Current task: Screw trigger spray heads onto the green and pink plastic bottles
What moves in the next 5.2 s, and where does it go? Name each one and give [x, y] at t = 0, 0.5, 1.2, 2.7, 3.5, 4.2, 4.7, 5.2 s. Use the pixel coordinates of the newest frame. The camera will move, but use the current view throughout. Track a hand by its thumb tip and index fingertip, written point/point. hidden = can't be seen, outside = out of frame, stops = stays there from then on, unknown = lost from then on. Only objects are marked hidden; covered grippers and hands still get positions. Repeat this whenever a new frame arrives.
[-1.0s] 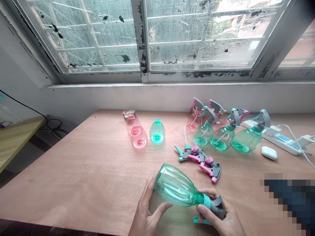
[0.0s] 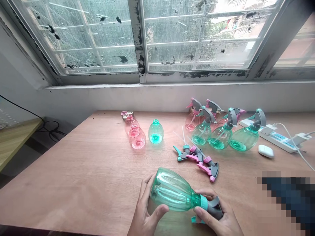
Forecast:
left hand: [165, 204]/[157, 173] [167, 203]/[158, 176] [171, 211]/[158, 175] [173, 213]/[156, 173] [170, 212]/[155, 174] [172, 211]/[158, 174] [174, 217]/[157, 174] [174, 220]/[157, 174]

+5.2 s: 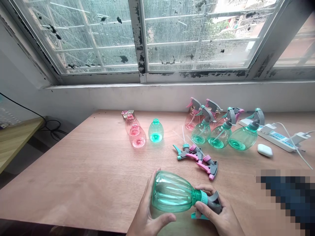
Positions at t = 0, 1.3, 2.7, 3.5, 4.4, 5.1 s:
left hand: [173, 215]/[157, 172] [172, 208]/[158, 172] [172, 204]/[157, 170] [169, 204]/[157, 172] [170, 208]/[155, 170] [176, 215]/[157, 171]

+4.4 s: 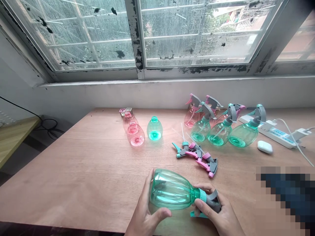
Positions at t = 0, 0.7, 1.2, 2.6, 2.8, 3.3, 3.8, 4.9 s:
left hand: [168, 209]/[154, 169] [175, 215]/[156, 170] [172, 219]/[154, 171] [174, 211]/[154, 169] [173, 210]/[155, 169] [172, 208]/[156, 170] [170, 205]/[156, 170] [171, 202]/[158, 170]

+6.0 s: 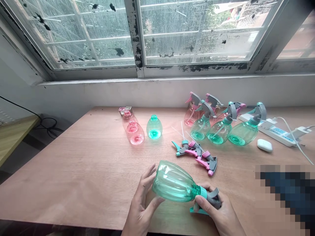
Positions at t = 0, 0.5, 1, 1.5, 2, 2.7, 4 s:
green plastic bottle: [174, 182] [172, 184] [174, 182] [174, 182] [170, 187] [172, 186] [168, 197]
teal and grey spray head: [209, 199] [207, 201] [209, 200] [208, 200] [206, 203] [208, 201] [207, 211]
left hand: [163, 192]/[159, 175] [164, 196]/[157, 175] [165, 194]/[157, 174] [164, 193]/[158, 178] [163, 200]/[156, 177] [167, 196]/[159, 180] [161, 202]/[153, 169]
right hand: [196, 194]/[194, 194] [193, 198]/[190, 196] [196, 196]/[192, 194] [196, 197]/[193, 197] [191, 201]/[190, 199] [195, 198]/[192, 196] [192, 214]/[188, 197]

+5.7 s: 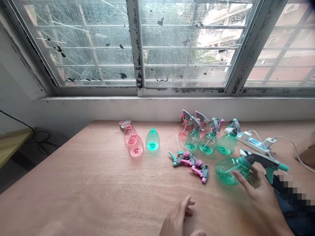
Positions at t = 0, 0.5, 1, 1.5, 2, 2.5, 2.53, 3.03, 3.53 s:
green plastic bottle: [230, 171] [226, 153] [229, 154] stops
teal and grey spray head: [261, 162] [243, 140] [240, 141] stops
pink plastic bottle: [135, 146] [135, 146] [135, 146] [136, 145] [142, 186] [150, 181] [152, 182] [155, 182] [155, 183]
pink and grey spray head: [202, 171] [202, 171] [202, 171] [202, 171] [202, 171] [206, 185] [207, 185] [207, 185] [213, 183]
right hand: [234, 171]/[240, 163] [224, 149]/[235, 142] [222, 172]/[238, 161] [219, 176]/[230, 166] [202, 179]/[205, 165] [215, 196]/[211, 186] [215, 197]/[212, 188] [217, 198]/[212, 188] [223, 197]/[218, 187]

